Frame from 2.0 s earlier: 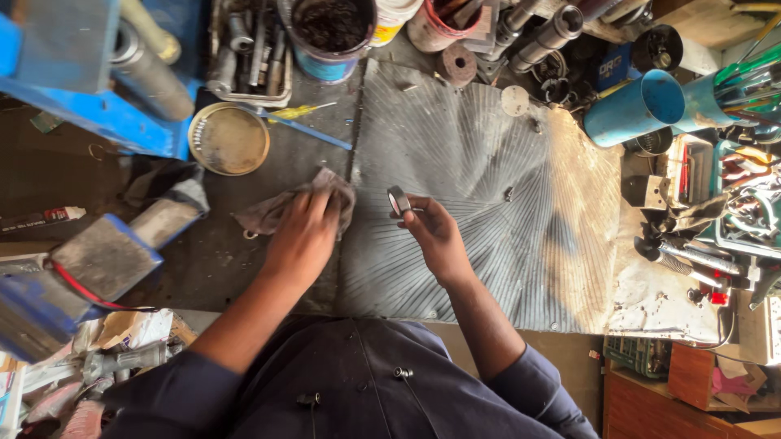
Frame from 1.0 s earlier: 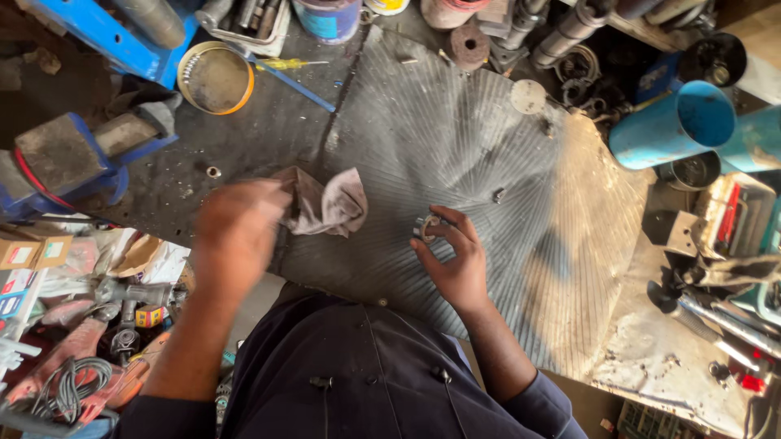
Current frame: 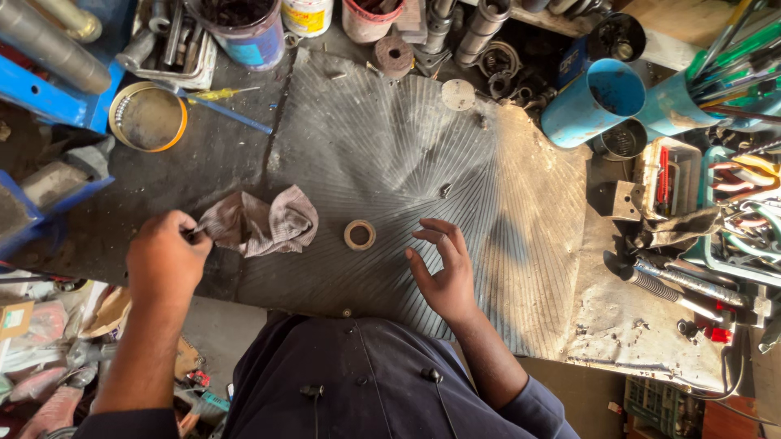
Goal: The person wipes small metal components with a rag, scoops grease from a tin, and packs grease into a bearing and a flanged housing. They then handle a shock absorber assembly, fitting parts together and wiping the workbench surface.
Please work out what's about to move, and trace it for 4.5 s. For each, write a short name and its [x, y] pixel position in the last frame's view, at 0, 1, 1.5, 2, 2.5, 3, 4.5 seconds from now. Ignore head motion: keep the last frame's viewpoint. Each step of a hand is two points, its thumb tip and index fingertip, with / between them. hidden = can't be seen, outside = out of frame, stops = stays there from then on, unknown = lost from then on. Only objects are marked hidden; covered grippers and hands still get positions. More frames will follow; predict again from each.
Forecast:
pinkish-grey rag: [259, 223] [259, 217] [236, 106] [252, 72] [255, 97] [222, 241] [106, 165]
left hand: [203, 233]/[187, 225] [296, 250]/[282, 205] [240, 135]/[224, 122] [287, 86]/[286, 64] [273, 115]/[278, 103] [202, 248]/[235, 231] [131, 211]/[138, 183]
right hand: [407, 254]/[417, 235] [621, 174]/[610, 167] [564, 95]/[573, 76] [433, 212]/[429, 200] [427, 214]/[424, 203] [451, 245]/[447, 234] [180, 256]/[176, 245]

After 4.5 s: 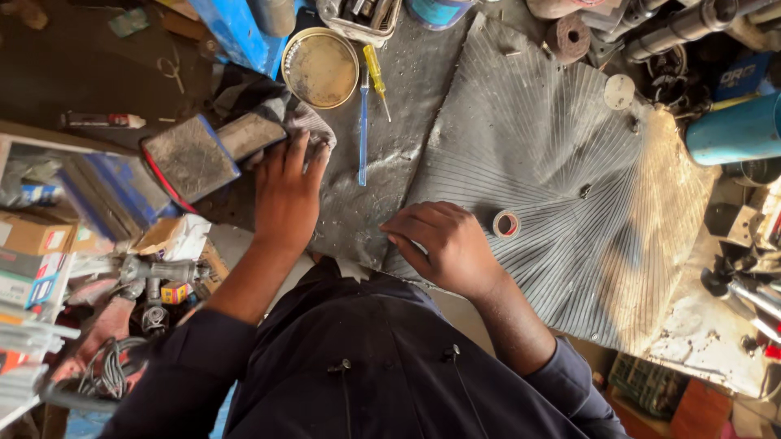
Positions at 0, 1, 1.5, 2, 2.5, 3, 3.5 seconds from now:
pinkish-grey rag: [305, 128] [314, 141] [271, 205] [320, 184] [343, 263] [365, 206] [367, 208]
blue tub of dark grease: [437, 10] [437, 10] [437, 10] [437, 10] [437, 10] [437, 10] outside
left hand: [309, 174]/[322, 148] [305, 185]/[316, 151] [267, 231]/[277, 203] [333, 240]/[355, 220] [355, 242]/[370, 239] [364, 238]/[382, 224] [373, 241]/[379, 226]
right hand: [396, 241]/[392, 229] [389, 249]/[384, 237] [422, 262]/[417, 251] [446, 267]/[442, 257] [483, 262]/[483, 253] [491, 158]/[482, 150] outside/[431, 23]

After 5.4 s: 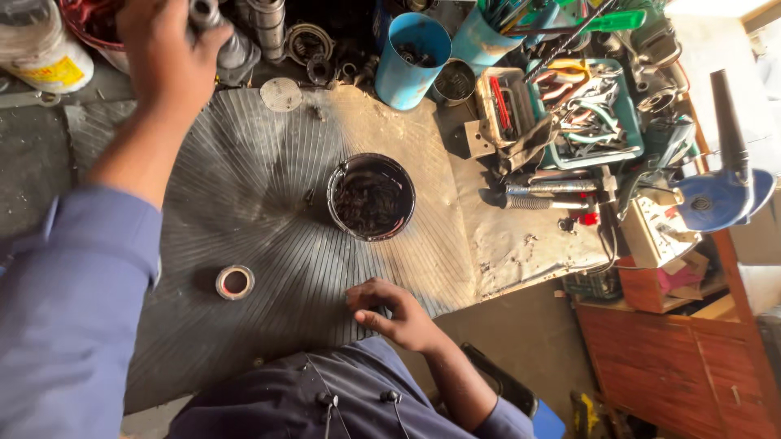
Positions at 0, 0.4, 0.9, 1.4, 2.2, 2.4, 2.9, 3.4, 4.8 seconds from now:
pinkish-grey rag: hidden outside outside outside outside outside outside [34, 361] [77, 342]
square-flanged metal housing: [223, 39] [163, 192] [83, 334] [32, 362] [35, 365] [61, 338] [134, 275] [112, 313] [150, 337]
thin black O-ring: hidden hidden [81, 333] [63, 354] [120, 306] [134, 294] [167, 267] hidden [141, 274]
left hand: [219, 27]/outside [22, 199]/[49, 170] outside/[17, 315] outside [9, 385]/outside [44, 359]/[24, 321] [41, 397]/[32, 374] [39, 395]/[40, 374] [29, 353]/[44, 327]
right hand: [357, 317]/[351, 298] [269, 318]/[261, 269] [145, 398]/[138, 279] [61, 434]/[95, 309] [85, 385]/[79, 323] [105, 346]/[96, 299] [120, 285]/[126, 271] [126, 287]/[79, 308] [166, 318]/[118, 341]

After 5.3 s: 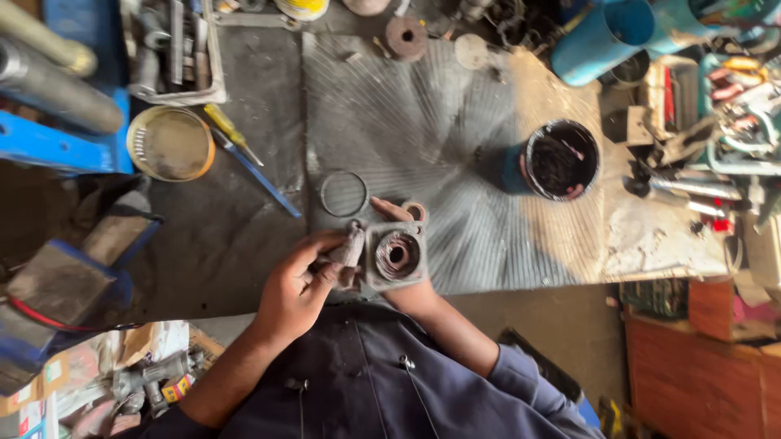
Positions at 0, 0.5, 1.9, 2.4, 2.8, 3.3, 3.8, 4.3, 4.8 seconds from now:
pinkish-grey rag: [345, 254] [290, 237] stops
square-flanged metal housing: [394, 255] [402, 249] [445, 270] [425, 269] [377, 268] [342, 279] [371, 251] [383, 263] [430, 263]
dark grey cloth: [116, 199] [114, 195] [106, 175] [168, 225] [280, 247] [320, 272] [342, 252] [356, 256] [410, 247]
left hand: [335, 260]/[335, 233] [156, 218]/[134, 203] [150, 171]/[142, 163] [117, 193]/[121, 191] [264, 269]/[265, 268] [299, 309]/[306, 293] [339, 283]/[342, 267] [358, 288]/[369, 271] [411, 302]/[425, 286]
right hand: [352, 272]/[376, 209] [361, 259]/[373, 211] [433, 293]/[420, 248] [414, 293]/[402, 254] [373, 294]/[358, 254] [338, 322]/[321, 289] [343, 263]/[351, 239] [393, 292]/[370, 251] [389, 276]/[395, 246]

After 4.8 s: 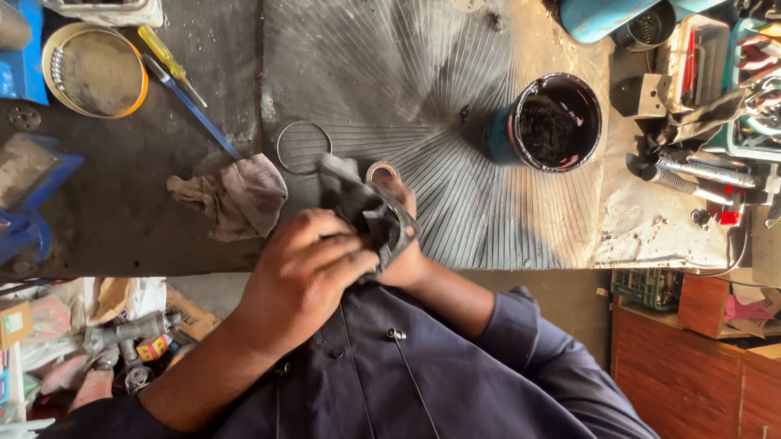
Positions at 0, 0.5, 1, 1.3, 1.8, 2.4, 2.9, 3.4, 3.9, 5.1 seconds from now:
square-flanged metal housing: [390, 232] [385, 240] [353, 243] [352, 243] [350, 236] [344, 235] [370, 237] [374, 238] [364, 227] [397, 230]
dark grey cloth: [364, 210] [377, 215] [272, 206] [326, 240] [345, 252] [342, 251] [364, 255] [361, 245] [361, 247] [162, 127]
left hand: [353, 272]/[370, 256] [360, 250]/[380, 235] [258, 236]/[231, 209] [285, 283]/[314, 263] [342, 285]/[338, 277] [336, 283]/[338, 282] [353, 291]/[352, 288] [359, 288]/[361, 279] [370, 254]/[352, 243] [165, 164]/[178, 135]
right hand: [343, 243]/[351, 209] [347, 252]/[354, 196] [328, 256]/[342, 177] [317, 267]/[315, 202] [327, 239]/[330, 205] [337, 265]/[332, 218] [362, 269]/[344, 237] [374, 275]/[353, 227] [344, 239]/[348, 215] [367, 245]/[373, 218]

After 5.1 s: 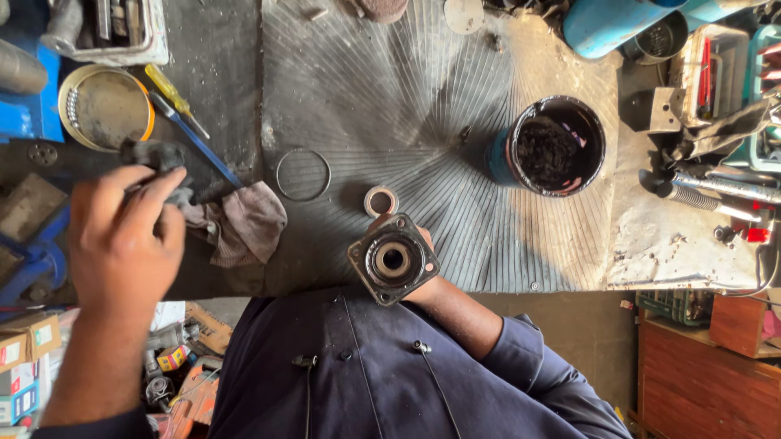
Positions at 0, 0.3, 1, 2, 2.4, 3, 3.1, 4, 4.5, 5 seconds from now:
square-flanged metal housing: [393, 259] [393, 259] [388, 251] [387, 270] [380, 237] [384, 256] [386, 257] [379, 243] [391, 256] [404, 264]
dark grey cloth: [159, 168] [360, 231] [372, 211] [371, 241] [356, 221] [312, 223] [363, 245] [369, 266] [377, 257] [311, 218]
left hand: [163, 202]/[174, 175] [338, 265]/[356, 237] [357, 260]/[377, 229] [355, 290]/[372, 267] [351, 283]/[356, 256] [302, 232]/[305, 202] [329, 270]/[346, 239] [347, 291]/[358, 277] [374, 310]/[373, 309] [307, 213]/[298, 187]
right hand: [363, 274]/[369, 247] [357, 276]/[361, 245] [346, 259]/[356, 236] [363, 296]/[353, 261] [350, 257]/[355, 229] [361, 272]/[366, 232] [356, 278]/[359, 234] [378, 301]/[388, 174] [374, 304]/[384, 221] [374, 303]/[417, 224]

